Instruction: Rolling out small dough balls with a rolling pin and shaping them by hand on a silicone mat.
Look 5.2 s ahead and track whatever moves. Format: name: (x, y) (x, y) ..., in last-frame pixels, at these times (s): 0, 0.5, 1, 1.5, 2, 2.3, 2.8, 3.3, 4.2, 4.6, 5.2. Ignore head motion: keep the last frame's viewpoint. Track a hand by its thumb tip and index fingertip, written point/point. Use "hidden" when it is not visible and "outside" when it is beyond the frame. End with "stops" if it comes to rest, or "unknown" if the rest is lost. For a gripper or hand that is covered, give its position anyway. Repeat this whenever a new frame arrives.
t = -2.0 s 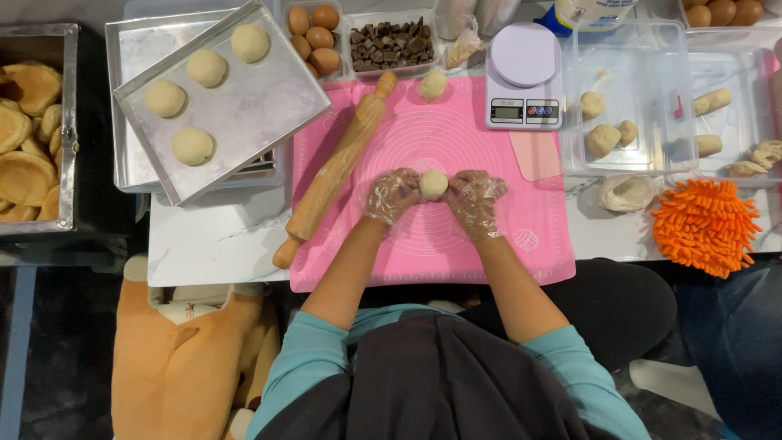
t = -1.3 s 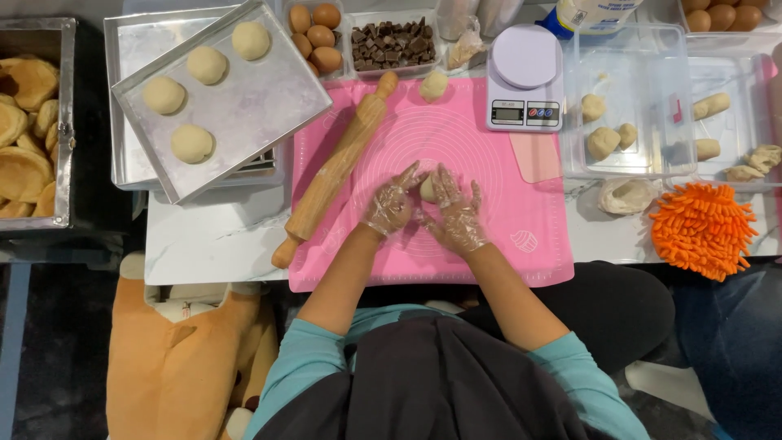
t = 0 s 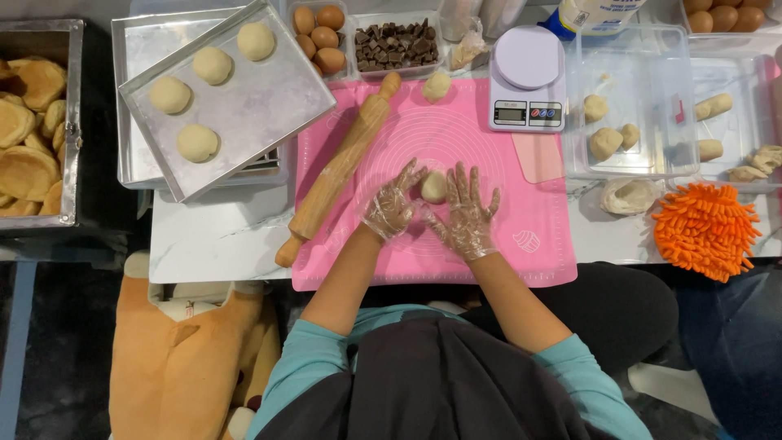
left hand: (419, 212)/(428, 169) (434, 208)/(429, 162) (420, 209)/(422, 188) (427, 203)/(426, 179) (430, 199)/(429, 179) (429, 206)/(428, 187) (429, 194)/(427, 177) (435, 187)/(430, 180) (414, 177)/(421, 159) (407, 177)/(411, 156) (406, 175)/(407, 157)
right hand: (424, 214)/(445, 172) (433, 205)/(447, 177) (421, 213)/(427, 185) (422, 209)/(434, 179) (425, 203)/(432, 176) (423, 210)/(423, 181) (430, 200)/(436, 176) (427, 213)/(440, 169) (427, 200)/(453, 153) (423, 218)/(454, 166) (420, 214)/(426, 170)

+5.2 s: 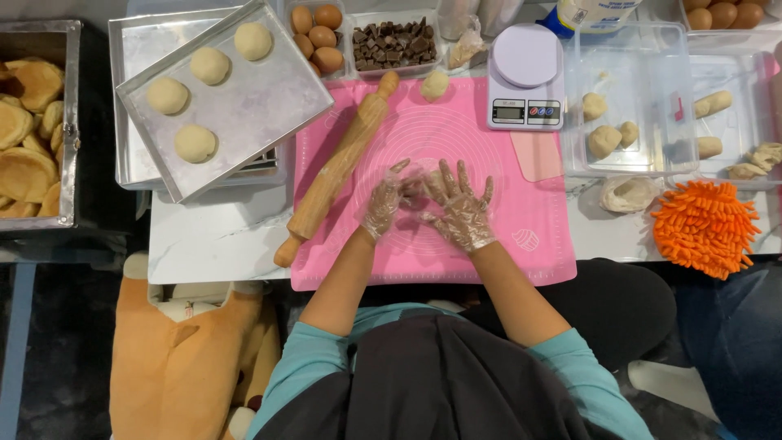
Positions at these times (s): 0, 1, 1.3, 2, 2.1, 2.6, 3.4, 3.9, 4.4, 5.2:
left hand: (406, 177)/(407, 159) (426, 201)/(421, 161) (418, 191)/(413, 158) (426, 193)/(419, 154) (423, 186)/(421, 154) (429, 200)/(426, 178) (406, 166)/(411, 154) (405, 171)/(416, 168) (429, 193)/(426, 168) (429, 199)/(421, 160)
right hand: (420, 215)/(426, 172) (426, 207)/(431, 164) (417, 208)/(433, 164) (432, 216)/(464, 174) (435, 208)/(458, 169) (430, 201)/(443, 168) (435, 202)/(447, 168) (439, 199)/(448, 159) (421, 219)/(451, 170) (432, 204)/(439, 160)

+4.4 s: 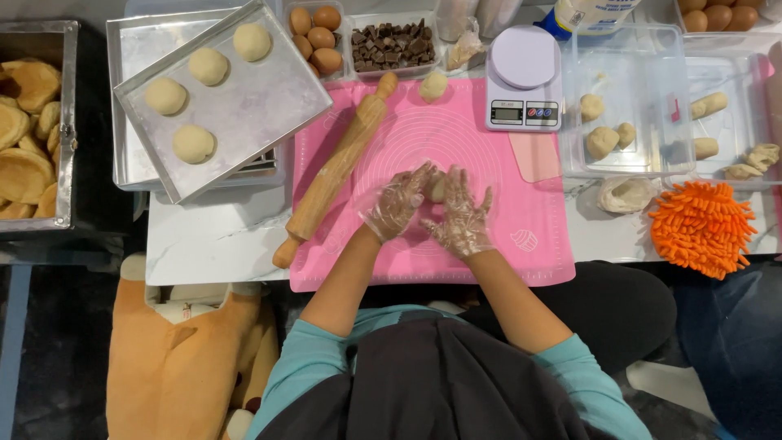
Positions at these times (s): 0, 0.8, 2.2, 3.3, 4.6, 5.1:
left hand: (428, 197)/(424, 171) (427, 202)/(419, 163) (413, 187)/(406, 162) (426, 203)/(417, 164) (434, 210)/(433, 191) (438, 200)/(436, 177)
right hand: (420, 222)/(449, 174) (431, 207)/(438, 163) (440, 204)/(451, 167) (429, 214)/(439, 167) (433, 212)/(444, 189) (437, 222)/(456, 165)

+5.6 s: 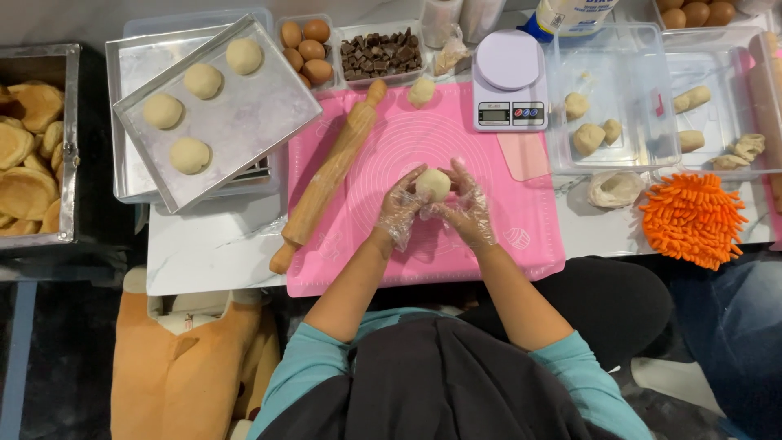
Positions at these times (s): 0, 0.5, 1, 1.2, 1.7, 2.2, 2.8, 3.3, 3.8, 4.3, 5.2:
pale round dough ball: (433, 186) (438, 186) (453, 196) (438, 185) (432, 183) (434, 186) (436, 191) (431, 193) (435, 187) stops
left hand: (434, 196)/(422, 166) (437, 188)/(428, 173) (438, 179)/(439, 165) (440, 185)/(435, 163) (429, 180)/(426, 165) (439, 192)/(424, 164) (438, 196)/(428, 168) (430, 188)/(425, 169) (432, 196)/(416, 166) (431, 196)/(418, 176) (435, 193)/(425, 172)
right hand: (428, 210)/(455, 159) (436, 209)/(454, 161) (454, 205)/(461, 170) (442, 205)/(461, 156) (424, 212)/(439, 174) (435, 207)/(444, 176) (432, 206)/(438, 176) (424, 205)/(438, 174) (438, 201)/(445, 173) (438, 200)/(447, 169) (431, 204)/(441, 171)

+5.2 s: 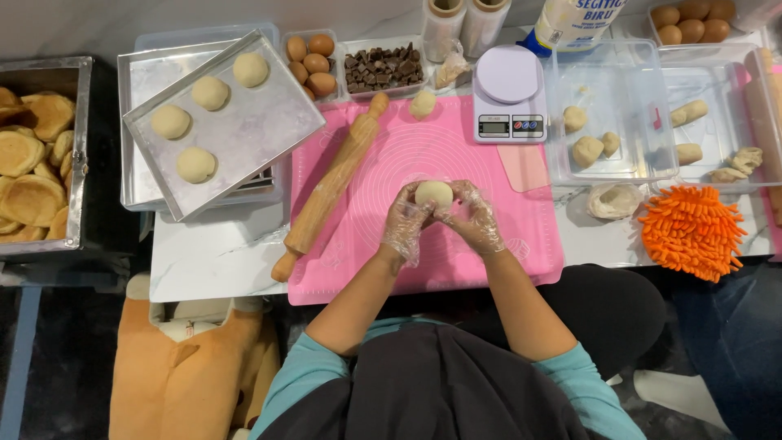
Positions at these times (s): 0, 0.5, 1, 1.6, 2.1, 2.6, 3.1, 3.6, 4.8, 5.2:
pale round dough ball: (434, 197) (443, 203) (439, 197) (439, 201) (411, 191) (371, 186) stops
left hand: (436, 203)/(427, 183) (442, 215)/(431, 185) (436, 210)/(427, 183) (437, 205)/(430, 177) (406, 185)/(405, 175) (373, 177)/(378, 164) (371, 183)/(369, 168) (369, 179)/(370, 162) (353, 171)/(364, 163) (348, 174)/(363, 165)
right hand: (432, 214)/(442, 182) (439, 216)/(439, 184) (438, 212)/(447, 181) (435, 216)/(444, 183) (511, 173)/(520, 159) (602, 197)/(604, 200) (623, 187)/(623, 195) (469, 205)/(468, 197) (427, 258)/(434, 207) (398, 268)/(394, 226)

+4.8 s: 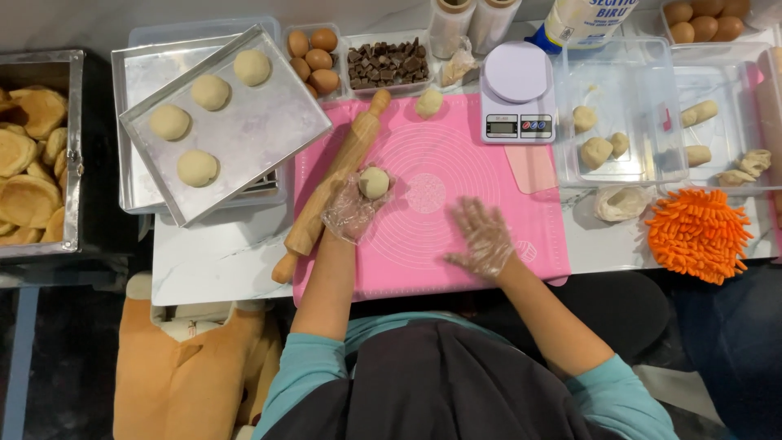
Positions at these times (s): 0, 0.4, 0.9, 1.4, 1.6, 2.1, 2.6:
pale round dough ball: (374, 183) (373, 185) (398, 189) (449, 207) (441, 199) (445, 198) (452, 200)
left hand: (359, 170)/(370, 161) (354, 172)/(369, 163) (371, 177)/(391, 168) (427, 198)/(437, 180) (411, 199)/(419, 178) (436, 214)/(436, 189) (438, 218)/(435, 191)
right hand: (435, 259)/(442, 207) (406, 269)/(401, 226) (425, 247)/(420, 208) (447, 214)/(454, 191) (438, 213)/(449, 189) (433, 231)/(442, 196) (447, 215)/(471, 174)

